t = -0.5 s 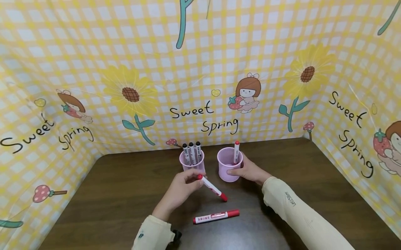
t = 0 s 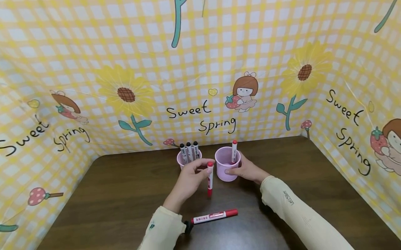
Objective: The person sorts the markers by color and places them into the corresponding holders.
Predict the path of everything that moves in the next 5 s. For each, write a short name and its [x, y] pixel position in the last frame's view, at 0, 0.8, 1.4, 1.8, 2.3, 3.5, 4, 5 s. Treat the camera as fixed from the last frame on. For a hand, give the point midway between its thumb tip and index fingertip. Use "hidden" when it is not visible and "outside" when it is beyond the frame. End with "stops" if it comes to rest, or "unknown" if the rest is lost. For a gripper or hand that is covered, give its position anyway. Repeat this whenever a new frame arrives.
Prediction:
white marker with red cap: [211, 179] [221, 145] [227, 153] stops
white marker with red cap: [214, 217] [214, 217] [214, 217] [214, 217] [214, 217] [214, 217] [214, 217] [211, 206]
left hand: [206, 165] [215, 136] [222, 143] [222, 145] [223, 144] [197, 194] [191, 220] [191, 201]

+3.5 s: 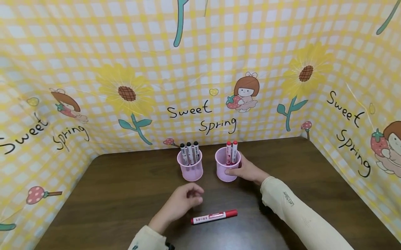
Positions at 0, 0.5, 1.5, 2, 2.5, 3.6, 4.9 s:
white marker with red cap: [214, 217] [214, 217] [211, 206] [207, 186] [217, 142] [223, 154] [223, 155]
left hand: [197, 194] [191, 220] [192, 201] [207, 174] [211, 131] [218, 145] [215, 139]

